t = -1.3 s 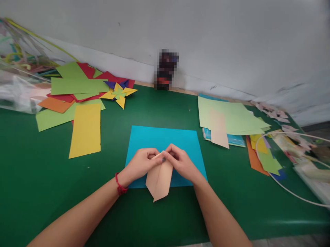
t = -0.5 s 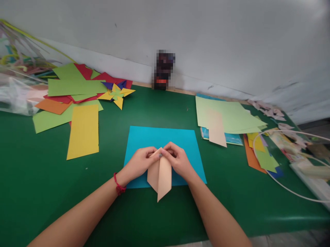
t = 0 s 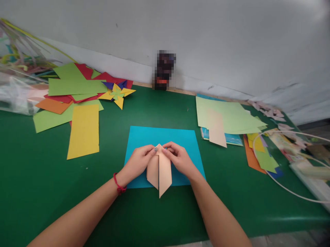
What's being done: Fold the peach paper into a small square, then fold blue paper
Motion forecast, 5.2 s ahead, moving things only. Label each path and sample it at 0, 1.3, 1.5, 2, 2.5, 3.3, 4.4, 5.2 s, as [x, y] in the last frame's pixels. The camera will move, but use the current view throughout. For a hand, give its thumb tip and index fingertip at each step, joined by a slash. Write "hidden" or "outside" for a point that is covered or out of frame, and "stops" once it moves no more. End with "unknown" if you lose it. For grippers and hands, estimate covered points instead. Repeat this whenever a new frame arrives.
folded peach paper: [159, 171] [158, 180] [158, 178] [156, 168] [159, 167] [162, 176] [162, 180] [156, 174]
left hand: [156, 149]/[155, 158] [158, 149]/[153, 159] [159, 149]/[154, 159] [155, 146]/[154, 154] [157, 148]/[161, 154] [160, 153]/[166, 143] [163, 157]/[156, 170] [158, 149]/[151, 159]
right hand: [164, 149]/[161, 150] [161, 154]/[166, 163] [160, 155]/[162, 163] [164, 149]/[162, 155] [165, 148]/[169, 158] [165, 150]/[169, 159] [163, 153]/[168, 163] [160, 155]/[163, 162]

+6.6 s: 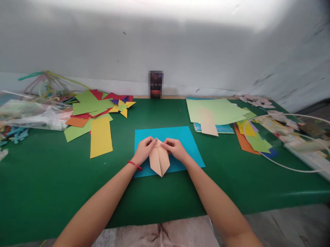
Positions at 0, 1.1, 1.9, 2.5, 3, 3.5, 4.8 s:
folded peach paper: [159, 158] [159, 150] [158, 133] [161, 126] [152, 132] [161, 133] [164, 143]
left hand: [157, 139]/[154, 146] [155, 139]/[157, 134] [157, 145]/[164, 136] [154, 139]/[146, 126] [162, 143]/[163, 148] [151, 135]/[152, 137] [157, 140]/[159, 141]
right hand: [162, 143]/[165, 149] [164, 139]/[163, 143] [168, 141]/[159, 132] [175, 131]/[167, 125] [164, 140]/[158, 141] [167, 138]/[168, 129] [169, 138]/[166, 132]

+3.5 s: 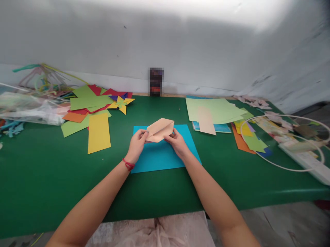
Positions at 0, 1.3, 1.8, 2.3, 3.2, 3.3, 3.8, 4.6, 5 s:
folded peach paper: [159, 130] [163, 140] [163, 144] [161, 143] [160, 147] stops
left hand: [150, 132]/[150, 134] [156, 137]/[158, 138] [157, 137]/[157, 141] [153, 135]/[154, 140] [152, 135]/[154, 135] [152, 134]/[154, 135] [151, 133]/[153, 132] [153, 135]/[152, 130] [155, 137]/[154, 130]
right hand: [165, 135]/[167, 126] [168, 135]/[164, 130] [163, 139]/[159, 132] [162, 144]/[158, 138] [162, 145]/[154, 144] [162, 144]/[154, 144] [161, 146]/[153, 143] [161, 148]/[154, 146] [168, 142]/[161, 146]

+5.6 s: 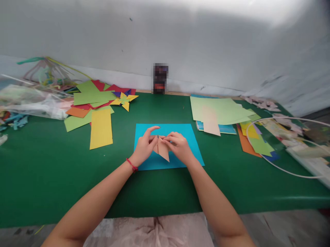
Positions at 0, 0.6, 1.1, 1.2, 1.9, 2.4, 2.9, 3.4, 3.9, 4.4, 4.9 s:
left hand: [159, 137]/[160, 128] [159, 136]/[160, 127] [163, 140]/[162, 135] [163, 140]/[161, 136] [166, 144]/[164, 137] [162, 140]/[160, 138] [160, 138]/[158, 136] [160, 138]/[157, 136] [162, 140]/[162, 138] [166, 143]/[167, 141] [166, 144]/[166, 143]
right hand: [164, 141]/[162, 142] [164, 141]/[161, 141] [166, 139]/[165, 141] [166, 138]/[165, 141] [167, 138]/[167, 142] [166, 138]/[168, 143] [165, 139]/[167, 144] [163, 141]/[167, 144] [165, 138]/[169, 143] [168, 136]/[171, 143] [170, 133]/[174, 141]

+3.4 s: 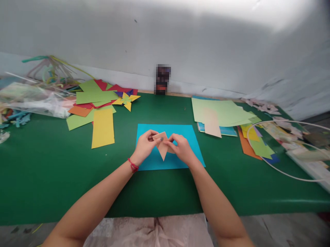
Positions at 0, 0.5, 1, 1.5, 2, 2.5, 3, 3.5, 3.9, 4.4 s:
folded peach paper: [163, 145] [164, 142] [167, 149] [168, 147] [168, 139] [163, 139] [163, 135] [160, 140] stops
left hand: [162, 138]/[159, 136] [164, 140]/[164, 138] [168, 143]/[169, 142] [168, 144]/[168, 143] [164, 138]/[163, 140] [159, 135]/[163, 134] [161, 138]/[161, 134] [157, 138]/[158, 130] [158, 140]/[158, 133] [157, 145]/[158, 139]
right hand: [165, 141]/[169, 145] [167, 139]/[171, 144] [170, 137]/[172, 143] [172, 134]/[176, 142] [169, 138]/[168, 138] [169, 139]/[164, 138] [179, 132]/[179, 122] [171, 136]/[170, 136] [168, 138]/[167, 139] [167, 140]/[167, 141]

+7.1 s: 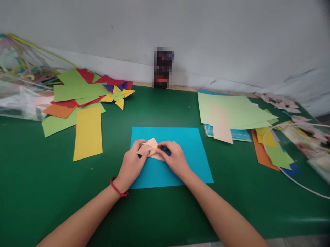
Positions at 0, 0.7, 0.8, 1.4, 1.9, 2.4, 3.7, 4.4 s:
left hand: [148, 150]/[148, 142] [146, 147]/[149, 144] [146, 147]/[149, 144] [145, 144]/[147, 144] [147, 144]/[148, 145] [146, 143]/[146, 142] [148, 150]/[153, 147] [147, 151]/[151, 146]

